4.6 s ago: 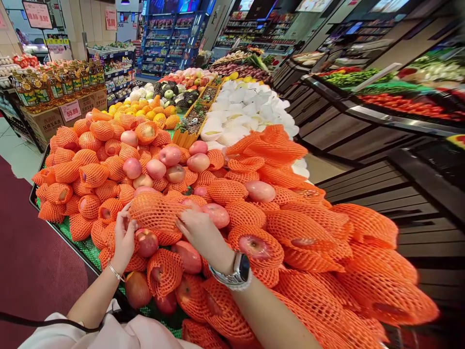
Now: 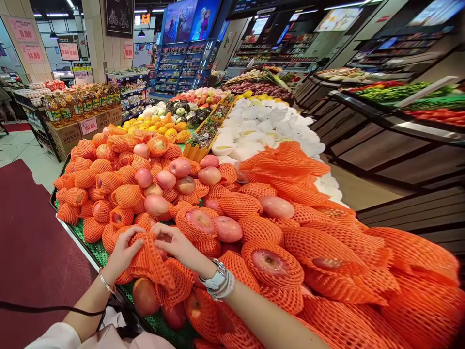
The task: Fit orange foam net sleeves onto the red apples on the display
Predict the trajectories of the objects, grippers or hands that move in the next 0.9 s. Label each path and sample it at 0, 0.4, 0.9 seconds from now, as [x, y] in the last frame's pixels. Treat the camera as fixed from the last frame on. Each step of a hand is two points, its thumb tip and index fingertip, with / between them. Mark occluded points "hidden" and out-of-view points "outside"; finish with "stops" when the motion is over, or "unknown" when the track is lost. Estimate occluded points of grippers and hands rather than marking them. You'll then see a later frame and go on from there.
orange foam net sleeve: [151, 257] [151, 248] [159, 264]
left hand: [146, 238]/[146, 235] [129, 233]/[135, 226] [156, 243]/[150, 235]
right hand: [148, 242]/[154, 240] [168, 225]/[167, 227] [154, 267]/[153, 263]

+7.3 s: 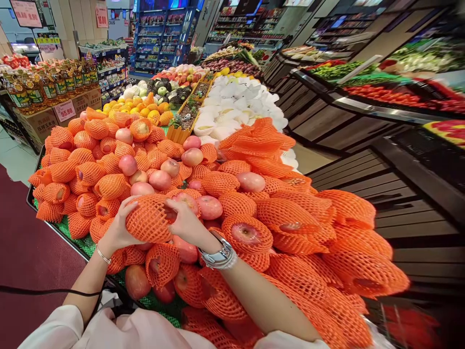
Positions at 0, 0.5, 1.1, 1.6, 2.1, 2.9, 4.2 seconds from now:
orange foam net sleeve: [150, 218] [143, 212] [132, 211] [126, 207] [130, 207] [126, 206] [126, 206]
red apple: [150, 218] [143, 212] [132, 211] [126, 207] [130, 207] [126, 206] [126, 206]
orange foam net sleeve: hidden hidden hidden hidden hidden [265, 138] [147, 259]
left hand: [152, 241]/[135, 204] [145, 224]/[131, 196] [132, 223]/[124, 196] [127, 221]/[126, 191] [127, 218]/[130, 193] [95, 235]/[99, 222] [135, 234]/[133, 220]
right hand: [157, 225]/[150, 213] [154, 209]/[143, 195] [134, 218]/[131, 200] [130, 213]/[125, 207] [133, 212]/[127, 212] [252, 150]/[244, 150] [140, 237]/[133, 219]

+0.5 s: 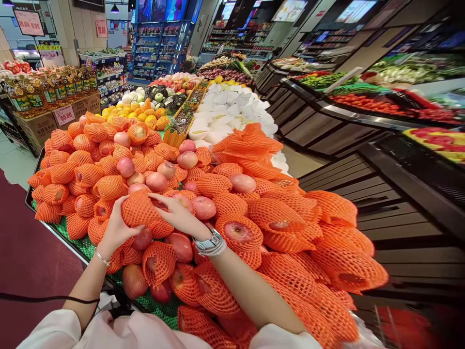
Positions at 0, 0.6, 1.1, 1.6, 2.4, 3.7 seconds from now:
orange foam net sleeve: [141, 210] [130, 210] [124, 206] [129, 206] [124, 205] [124, 205]
red apple: [141, 210] [130, 210] [124, 206] [129, 206] [124, 205] [124, 205]
orange foam net sleeve: hidden hidden hidden hidden [256, 142] [145, 255]
left hand: [143, 223]/[129, 196] [131, 222]/[123, 196] [126, 220]/[124, 191] [126, 217]/[128, 192] [94, 235]/[98, 221] [133, 231]/[131, 218]
right hand: [151, 207]/[140, 195] [132, 217]/[130, 200] [128, 212]/[124, 207] [132, 211]/[126, 212] [245, 153]/[237, 153] [138, 234]/[132, 216]

